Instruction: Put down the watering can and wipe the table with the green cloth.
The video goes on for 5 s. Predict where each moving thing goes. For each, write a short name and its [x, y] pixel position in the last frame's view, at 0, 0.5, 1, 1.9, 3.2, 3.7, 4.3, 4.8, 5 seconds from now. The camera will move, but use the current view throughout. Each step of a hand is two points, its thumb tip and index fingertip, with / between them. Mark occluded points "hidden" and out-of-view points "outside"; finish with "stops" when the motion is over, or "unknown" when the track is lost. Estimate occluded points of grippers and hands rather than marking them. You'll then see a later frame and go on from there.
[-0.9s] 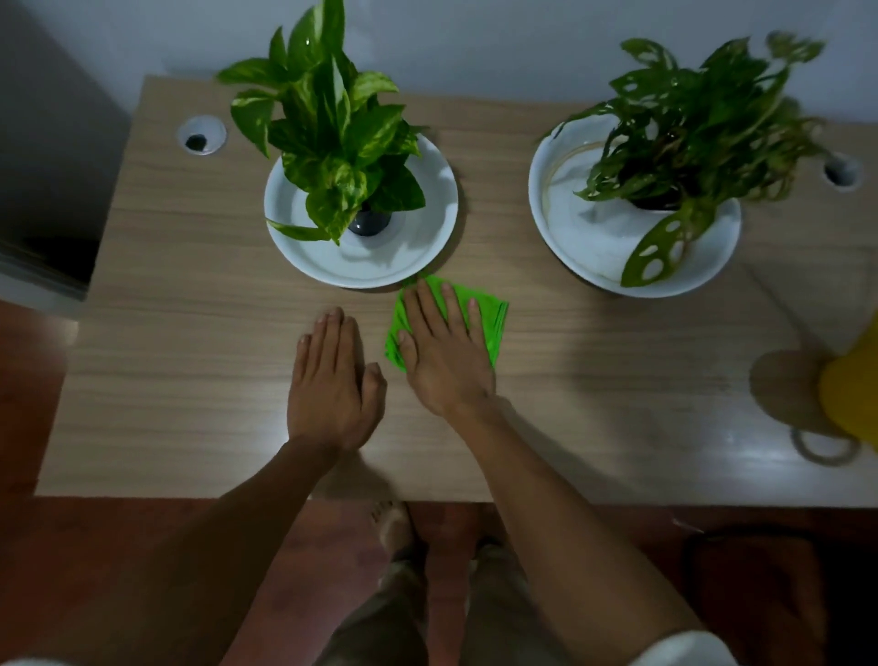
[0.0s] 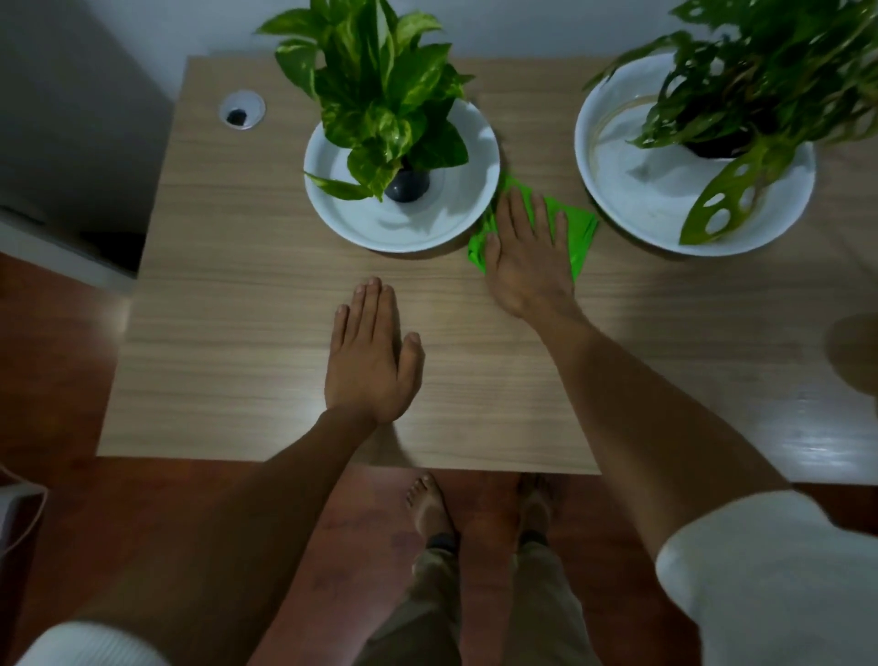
green cloth: [532, 233] [362, 298] [523, 278] [276, 143] [263, 230] [477, 306] [631, 320] [750, 362] [765, 333]
left hand: [406, 333]/[382, 288] [268, 343]/[246, 305] [273, 309]/[251, 269] [218, 268]/[195, 233] [200, 347]/[181, 307] [275, 348]/[262, 309] [432, 354]/[424, 307] [572, 357]/[558, 306] [619, 365]/[602, 315]
right hand: [497, 233]/[511, 199] [320, 306]/[334, 261] [484, 278]/[508, 242] [253, 145]/[275, 112] [223, 246]/[228, 209] [441, 325]/[443, 279] [584, 327]/[608, 281] [701, 367]/[709, 319] [720, 324]/[746, 286]

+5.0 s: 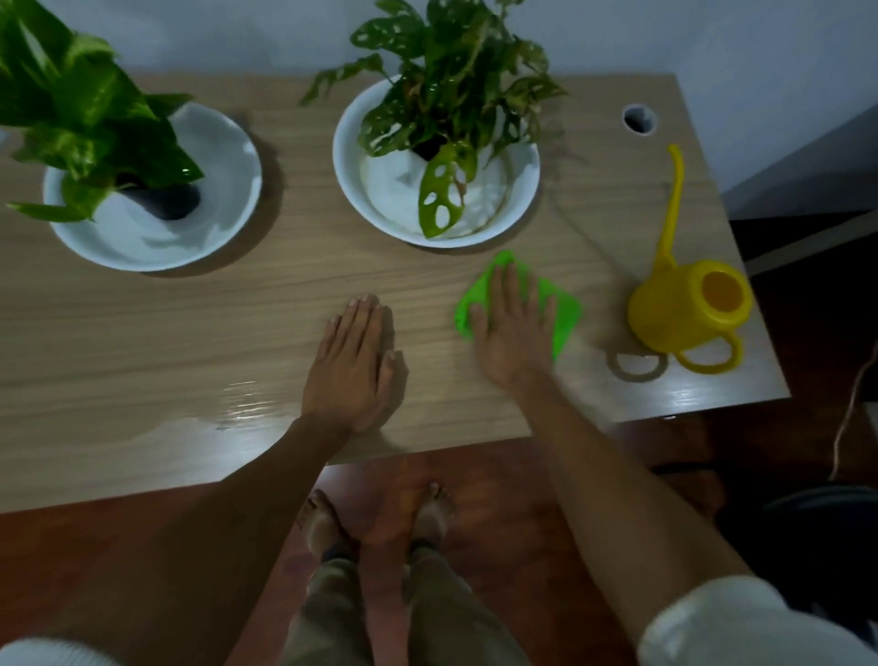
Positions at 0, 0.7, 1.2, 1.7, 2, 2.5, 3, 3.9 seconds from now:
green cloth: [517, 309] [570, 248] [586, 245] [522, 338] [383, 386] [174, 403] [171, 391] [484, 350]
left hand: [388, 353]/[376, 309] [478, 334]/[464, 290] [463, 333]/[448, 288] [319, 361]/[299, 314] [226, 388]/[211, 341] [78, 426]/[60, 386] [99, 366]/[133, 364] [435, 321]/[444, 315]
right hand: [479, 306]/[502, 271] [534, 246]/[552, 218] [551, 242]/[569, 213] [471, 347]/[506, 306] [324, 402]/[362, 347] [125, 437]/[123, 387] [195, 336]/[113, 367] [511, 312]/[505, 311]

